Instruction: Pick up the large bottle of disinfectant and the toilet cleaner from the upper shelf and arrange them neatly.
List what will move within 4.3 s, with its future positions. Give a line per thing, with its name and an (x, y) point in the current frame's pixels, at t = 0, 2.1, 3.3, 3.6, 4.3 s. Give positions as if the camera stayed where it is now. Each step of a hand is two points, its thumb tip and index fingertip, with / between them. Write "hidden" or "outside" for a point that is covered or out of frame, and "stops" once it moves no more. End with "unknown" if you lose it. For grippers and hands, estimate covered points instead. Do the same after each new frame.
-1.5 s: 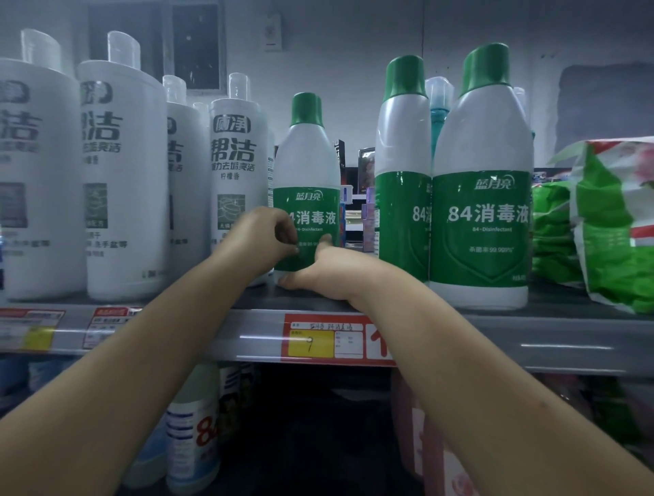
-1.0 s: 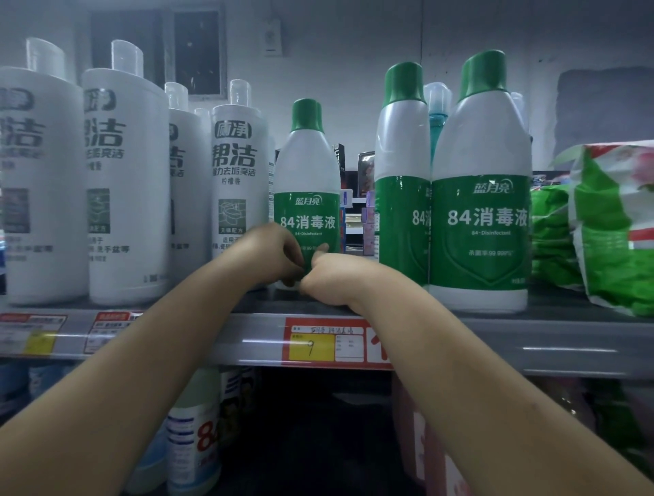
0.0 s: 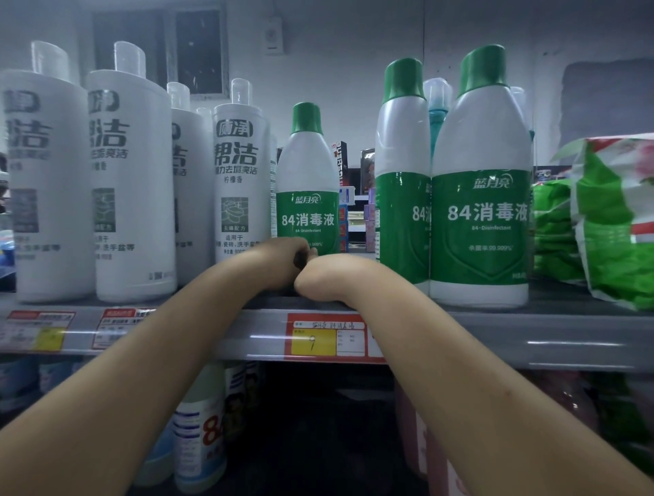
white disinfectant bottle with green cap and label: (403, 180) (359, 191) (361, 195) (363, 193) (356, 195)
large white disinfectant bottle with green cap and label: (481, 185) (481, 185) (481, 185) (481, 185) (447, 183)
left hand: (308, 266)/(309, 264) (340, 255)/(335, 232) (351, 259)/(339, 244) (353, 242)/(347, 247) (445, 240)/(422, 219)
right hand: (308, 276)/(305, 266) (334, 264)/(330, 232) (356, 273)/(348, 248) (364, 250)/(356, 212) (457, 241)/(481, 209)

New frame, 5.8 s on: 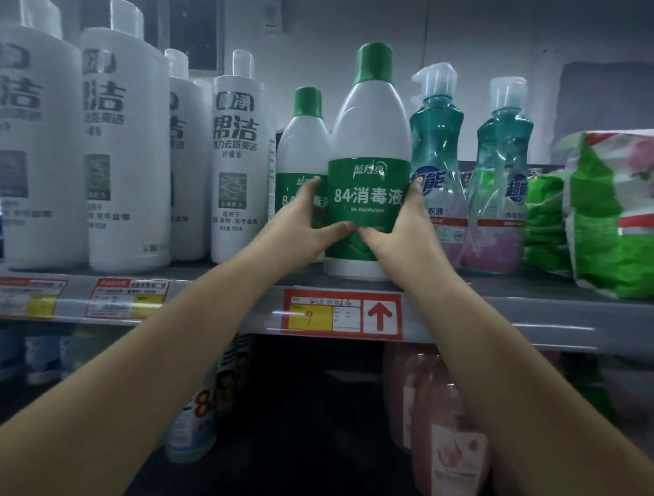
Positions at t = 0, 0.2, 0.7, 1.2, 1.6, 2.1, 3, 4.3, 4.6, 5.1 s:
large white disinfectant bottle with green cap and label: (369, 169) (369, 168) (367, 165) (376, 188) stops
tall white toilet cleaner bottle: (127, 148) (127, 148) (127, 148) (127, 148) (127, 148) (138, 149) (156, 194) stops
translucent bottle with red 84 label: (192, 409) (192, 409) (192, 409) (192, 409) (192, 409) (192, 409) (192, 409) (201, 387) stops
translucent bottle with red 84 label: hidden hidden hidden hidden (135, 385) (135, 385) (135, 385) (144, 377) stops
left hand: (357, 220)/(326, 169) (354, 221)/(326, 153) (357, 229)/(330, 153) (309, 216)/(285, 147) (118, 195)/(63, 124) (133, 213)/(90, 161) (82, 427)/(111, 374) (145, 415)/(134, 370) stops
right hand: (353, 220)/(388, 175) (355, 222)/(396, 174) (357, 219)/(396, 171) (333, 196)/(373, 128) (158, 189)/(187, 144) (137, 198)/(163, 181) (115, 407)/(107, 404) (182, 417)/(204, 381) (183, 421)/(216, 374) (174, 417)/(230, 366)

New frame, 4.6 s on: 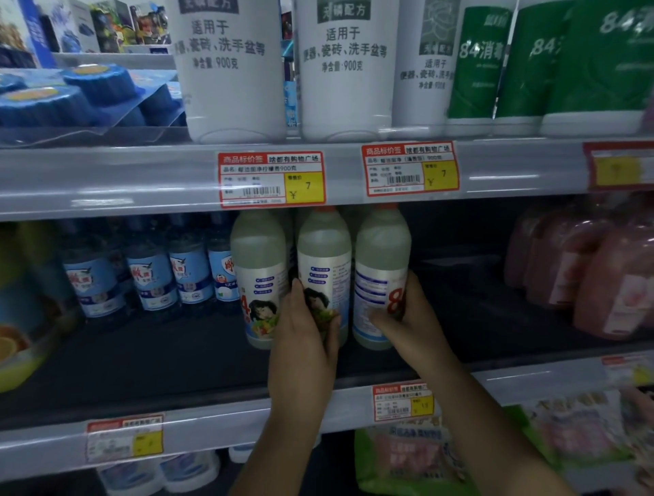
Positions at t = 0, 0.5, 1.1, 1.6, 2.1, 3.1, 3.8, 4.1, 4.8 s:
translucent bottle with red 84 label: (381, 278) (382, 277) (382, 278) (383, 277) (378, 274) (373, 271) stops
left hand: (336, 313)/(302, 275) (336, 314)/(300, 274) (344, 318)/(294, 276) (347, 318)/(293, 279) (347, 316)/(301, 282) (343, 337)/(305, 282) (323, 305)/(247, 289) (327, 303)/(247, 286) (323, 322)/(268, 292)
right hand: (364, 313)/(379, 267) (358, 310)/(392, 258) (352, 301)/(415, 248) (359, 304)/(407, 251) (358, 301)/(389, 250) (354, 322)/(375, 281) (352, 323)/(374, 276) stops

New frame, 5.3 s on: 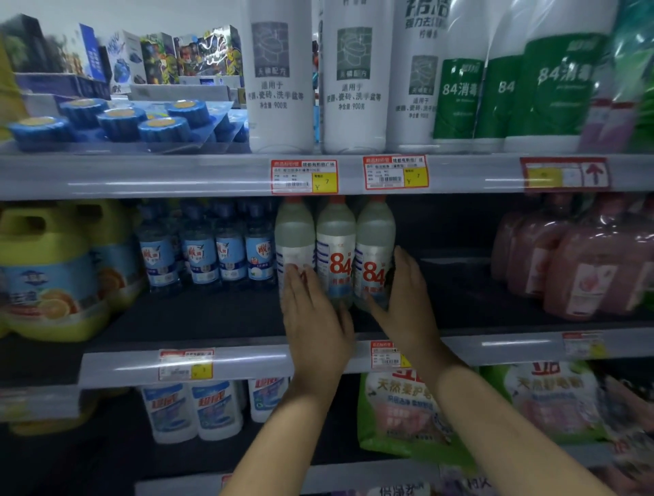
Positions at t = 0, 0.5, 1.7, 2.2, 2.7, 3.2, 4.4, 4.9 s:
tall white toilet cleaner bottle: (355, 49) (355, 49) (350, 34) (353, 37) (349, 41) stops
tall white toilet cleaner bottle: (278, 47) (278, 47) (277, 29) (277, 36) stops
translucent bottle with red 84 label: (294, 253) (298, 271) (298, 271) (298, 271) hidden hidden hidden hidden
left hand: (339, 305)/(306, 266) (327, 158)/(305, 96) (317, 96)/(228, 41) (363, 72)/outside (444, 66)/outside (436, 72)/(426, 11) (425, 86)/(400, 19) (514, 64)/(511, 12)
right hand: (362, 295)/(394, 245) (390, 140)/(411, 79) (333, 105)/(353, 80) (339, 102)/(348, 85) (452, 35)/(464, 23) (436, 26)/(446, 3) (427, 76)/(423, 57) (539, 28)/outside

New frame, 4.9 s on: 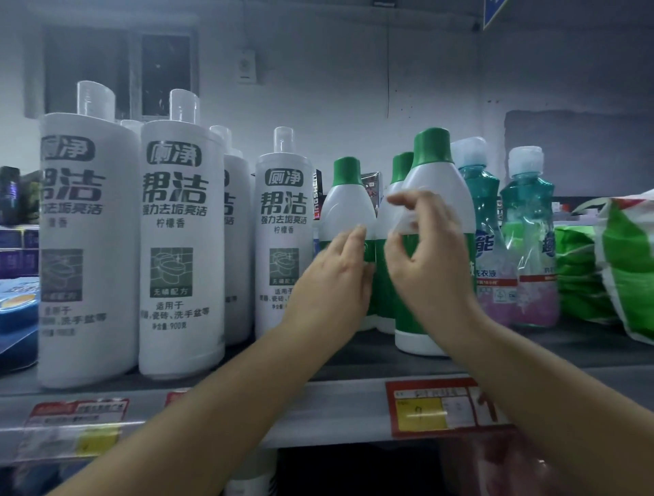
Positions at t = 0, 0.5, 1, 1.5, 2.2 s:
white disinfectant bottle with green cap and label: (347, 235) (347, 235) (346, 245) (336, 249) (335, 250)
left hand: (373, 258)/(363, 208) (438, 276)/(402, 229) (372, 179)/(356, 151) (360, 175)/(330, 163) (366, 162)/(341, 129)
right hand: (386, 228)/(384, 196) (427, 270)/(466, 204) (420, 243)/(472, 176) (410, 236)/(451, 150) (407, 225)/(436, 146)

